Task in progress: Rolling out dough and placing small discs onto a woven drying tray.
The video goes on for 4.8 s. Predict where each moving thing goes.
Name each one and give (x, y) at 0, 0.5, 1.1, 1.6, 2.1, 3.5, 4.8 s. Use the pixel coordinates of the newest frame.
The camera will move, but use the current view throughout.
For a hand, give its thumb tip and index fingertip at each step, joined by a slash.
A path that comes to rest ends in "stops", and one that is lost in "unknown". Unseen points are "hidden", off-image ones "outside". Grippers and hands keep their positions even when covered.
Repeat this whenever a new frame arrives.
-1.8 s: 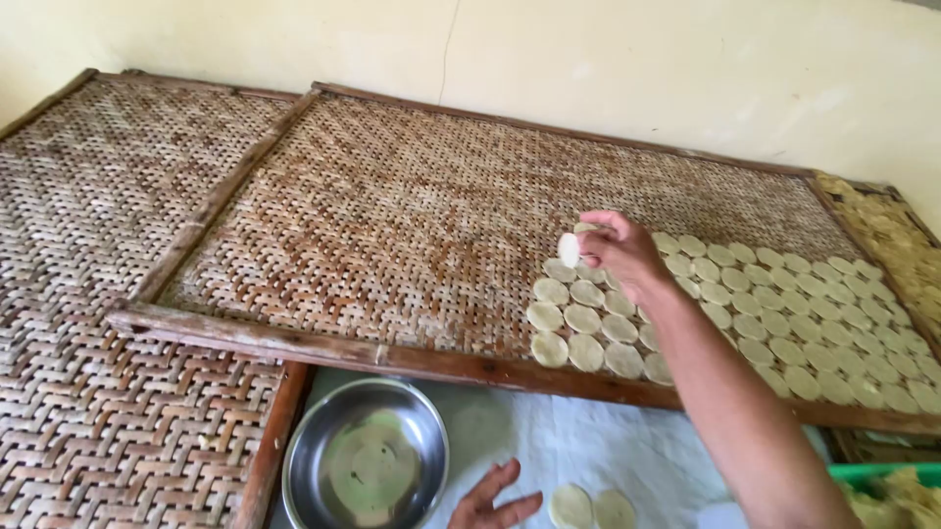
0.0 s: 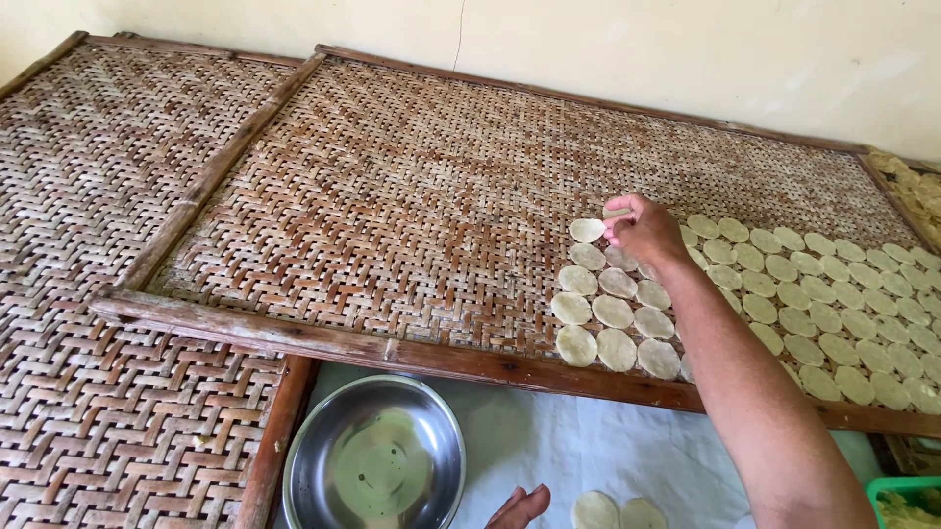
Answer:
right hand: (618, 229)/(609, 210) (620, 231)/(608, 213) (631, 242)/(615, 224) (659, 511)/(656, 498) outside outside outside

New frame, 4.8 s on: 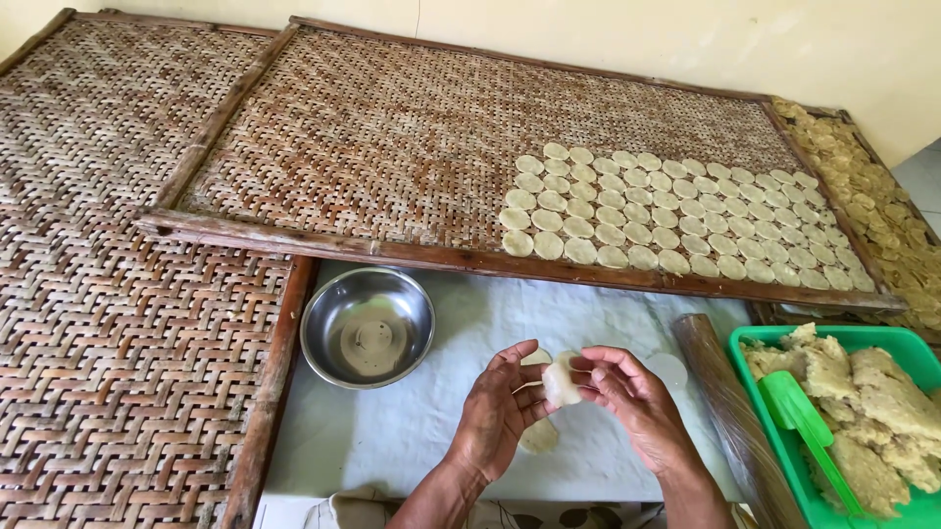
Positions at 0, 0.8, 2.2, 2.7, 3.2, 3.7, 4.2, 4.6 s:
small round dough disc: (559, 382) (578, 298) (521, 137) (521, 139) (524, 153) stops
right hand: (596, 374)/(581, 356) (600, 284)/(584, 276) (545, 136)/(535, 122) (554, 145)/(535, 129) (548, 158)/(542, 146) (574, 352)/(581, 352) (589, 378)/(578, 370) (584, 376)/(585, 368)

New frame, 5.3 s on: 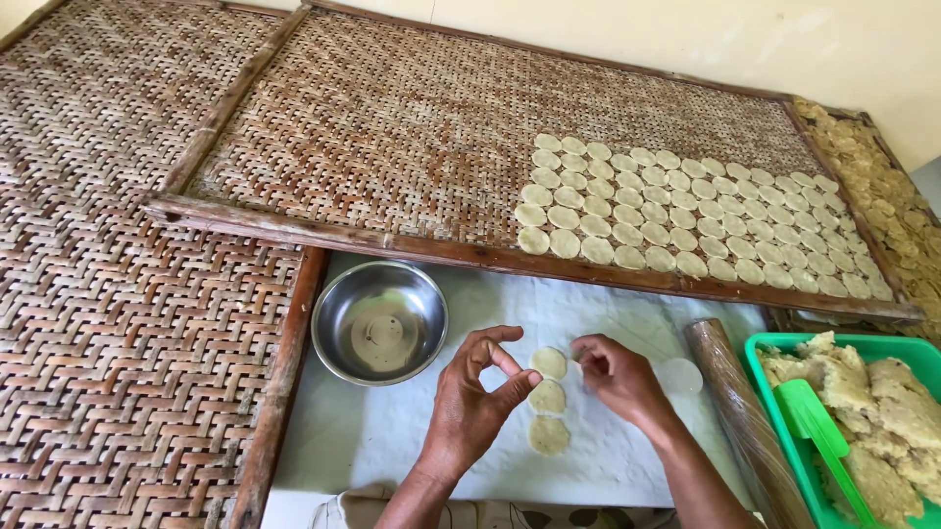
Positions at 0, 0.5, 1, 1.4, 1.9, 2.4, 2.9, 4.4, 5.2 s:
small round dough disc: (582, 366) (603, 357) (484, 221) (492, 228) (501, 234) stops
right hand: (585, 372)/(575, 349) (601, 353)/(591, 339) (500, 215)/(490, 203) (511, 221)/(502, 208) (521, 235)/(511, 219) (525, 231)/(515, 215) (534, 235)/(515, 219) (537, 366)/(541, 348) (557, 363)/(556, 340)

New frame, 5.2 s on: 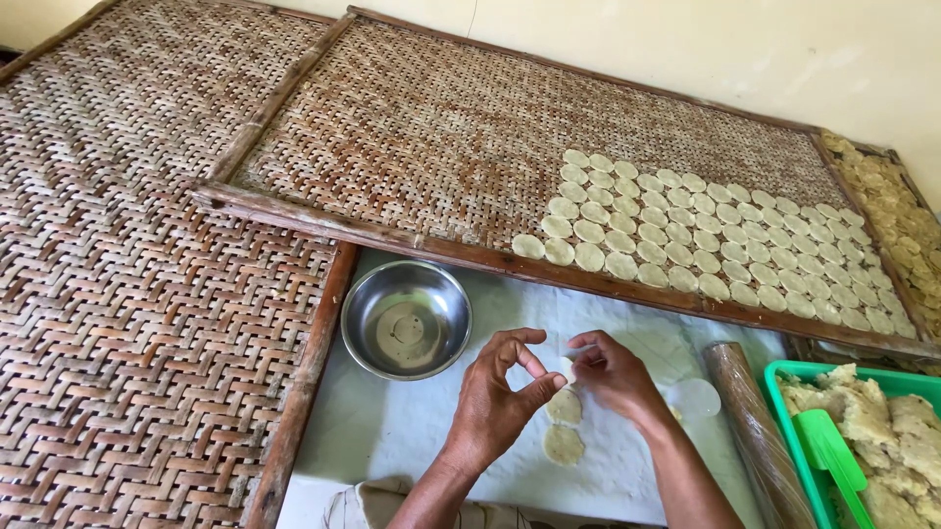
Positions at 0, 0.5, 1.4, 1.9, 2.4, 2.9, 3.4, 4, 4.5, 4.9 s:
small round dough disc: (568, 367) (601, 321) (517, 220) (516, 217) (517, 216) (524, 221) stops
left hand: (563, 383)/(536, 379) (565, 390)/(538, 389) (573, 402)/(543, 396) (573, 402)/(546, 395) (575, 403)/(549, 395) (578, 405)/(552, 397) (576, 402)/(551, 395) (559, 377)/(546, 375) (545, 359)/(554, 361) (547, 359)/(555, 363)
right hand: (575, 370)/(575, 347) (609, 317)/(606, 300) (534, 219)/(538, 204) (529, 210)/(530, 196) (531, 215)/(535, 200) (537, 225)/(542, 218) (544, 226)/(537, 223) (553, 293)/(555, 289) (545, 409)/(548, 369) (565, 404)/(565, 389)

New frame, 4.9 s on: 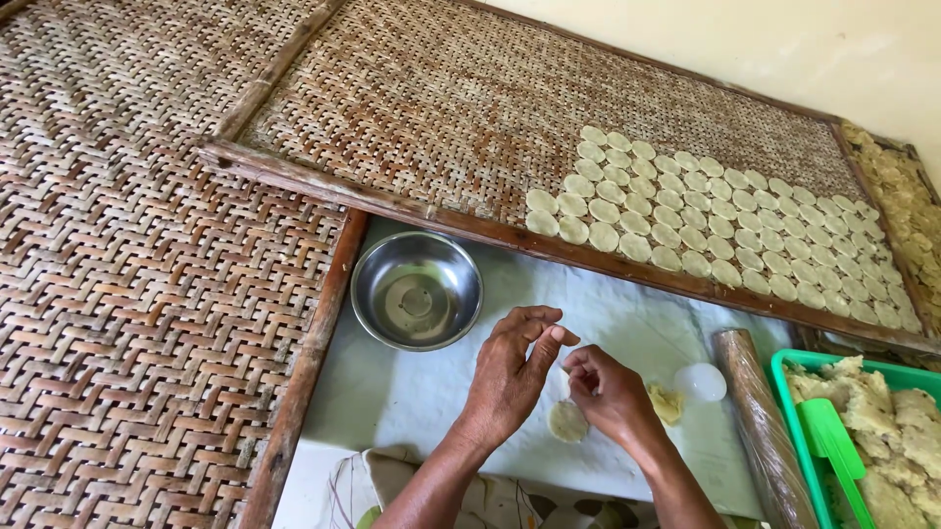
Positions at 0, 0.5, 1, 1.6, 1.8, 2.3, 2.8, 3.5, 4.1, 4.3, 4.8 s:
small round dough disc: (568, 385) (585, 381) (599, 256) (531, 161) (539, 174) (543, 176) stops
left hand: (563, 332)/(569, 337) (565, 333)/(570, 338) (565, 326)/(571, 334) (572, 334)/(574, 341) (571, 337)/(574, 345) (571, 340)/(574, 347) (571, 340)/(574, 347) (564, 334)/(569, 337) (572, 359)/(549, 354) (569, 358)/(555, 356) (564, 347)/(562, 338)
right hand: (571, 381)/(572, 365) (600, 376)/(594, 363) (607, 254)/(607, 244) (549, 160)/(550, 150) (557, 173)/(559, 163) (561, 177)/(562, 165) (561, 178)/(560, 165) (574, 182)/(565, 170) (584, 386)/(584, 379) (573, 409)/(567, 395) (559, 422)/(558, 391)

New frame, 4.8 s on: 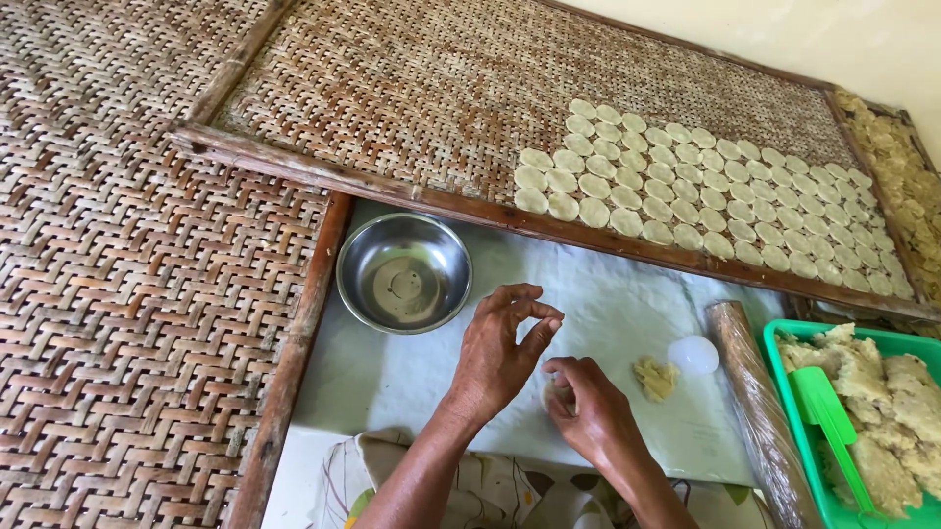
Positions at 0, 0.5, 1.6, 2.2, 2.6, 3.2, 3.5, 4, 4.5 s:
small round dough disc: (556, 397) (554, 395) (577, 396) (605, 388) (638, 300) (510, 114) (529, 130) stops
left hand: (555, 324)/(552, 316) (551, 329)/(555, 315) (548, 334)/(554, 320) (551, 338)/(558, 323) (550, 334)/(557, 318) (551, 349)/(557, 333) (553, 354)/(559, 337) stops
right hand: (551, 399)/(549, 369) (554, 403)/(549, 369) (596, 390)/(584, 365) (619, 381)/(621, 358) (649, 296)/(647, 275) (528, 106)/(528, 95) (545, 125)/(546, 113) stops

